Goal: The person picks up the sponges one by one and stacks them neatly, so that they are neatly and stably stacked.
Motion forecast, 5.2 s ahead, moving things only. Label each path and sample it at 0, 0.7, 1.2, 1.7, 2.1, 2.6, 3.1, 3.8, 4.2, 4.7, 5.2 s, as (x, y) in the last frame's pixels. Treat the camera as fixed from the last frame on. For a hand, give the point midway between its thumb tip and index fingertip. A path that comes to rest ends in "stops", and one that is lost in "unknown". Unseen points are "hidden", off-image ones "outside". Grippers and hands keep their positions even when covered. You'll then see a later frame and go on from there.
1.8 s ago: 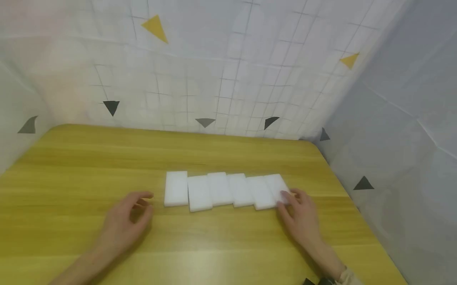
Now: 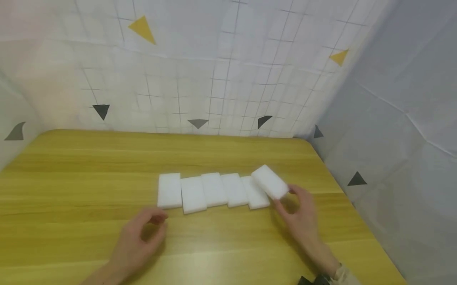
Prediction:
white sponge: (270, 182) (242, 203) (233, 216) (232, 222) (229, 230) (228, 230) (225, 232) stops
left hand: (171, 223) (190, 231) (198, 236) (199, 236) (201, 238) (206, 238) (208, 237) (209, 230) stops
right hand: (286, 195) (264, 209) (255, 220) (255, 224) (251, 230) (249, 231) (248, 232) (242, 228) (242, 228) (244, 230) (246, 225)

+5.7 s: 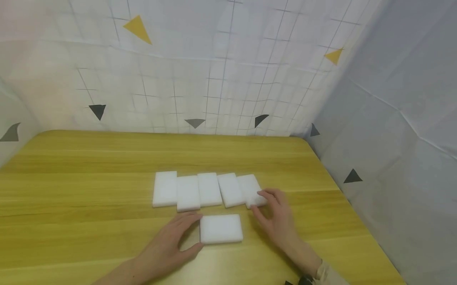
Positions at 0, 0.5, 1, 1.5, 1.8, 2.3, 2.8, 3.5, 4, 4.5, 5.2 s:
white sponge: (251, 191) (251, 189) (254, 190) (256, 189) (256, 188) (256, 188) (256, 188) (257, 187) (257, 184) (257, 183) (248, 189)
right hand: (259, 201) (259, 202) (261, 202) (266, 199) (266, 198) (267, 200) (268, 199) (270, 197) (271, 196) (272, 195) (265, 199)

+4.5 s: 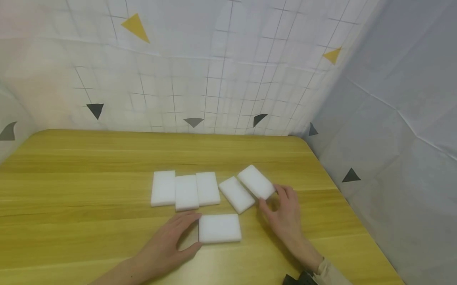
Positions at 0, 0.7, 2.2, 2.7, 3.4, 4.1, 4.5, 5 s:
white sponge: hidden (220, 228) (219, 236) stops
white sponge: (256, 182) (247, 188) (223, 224) (221, 225) stops
right hand: (271, 194) (264, 198) (243, 222) (241, 223) (240, 226) (239, 228) (239, 229) (244, 218)

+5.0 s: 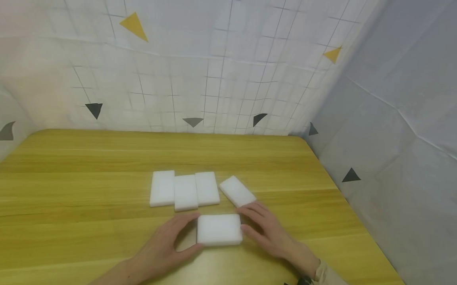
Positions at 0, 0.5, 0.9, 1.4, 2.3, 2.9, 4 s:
right hand: (244, 218) (252, 207) (260, 200) (257, 199) (255, 201) stops

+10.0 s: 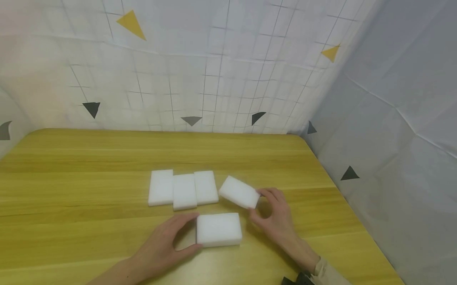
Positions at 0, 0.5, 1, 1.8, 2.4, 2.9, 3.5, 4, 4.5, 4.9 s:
white sponge: (239, 192) (235, 199) (229, 212) (222, 223) (219, 224) (220, 224) (222, 223) (225, 222) stops
white sponge: (161, 188) (161, 188) (161, 188) (161, 188) (161, 188) (161, 188) (161, 188) (161, 188) (160, 177) (160, 177)
left hand: (205, 230) (205, 231) (205, 231) (205, 231) (205, 231) (205, 231) (204, 230) (201, 224) (193, 213) (198, 209)
right hand: (259, 201) (257, 205) (251, 215) (242, 223) stops

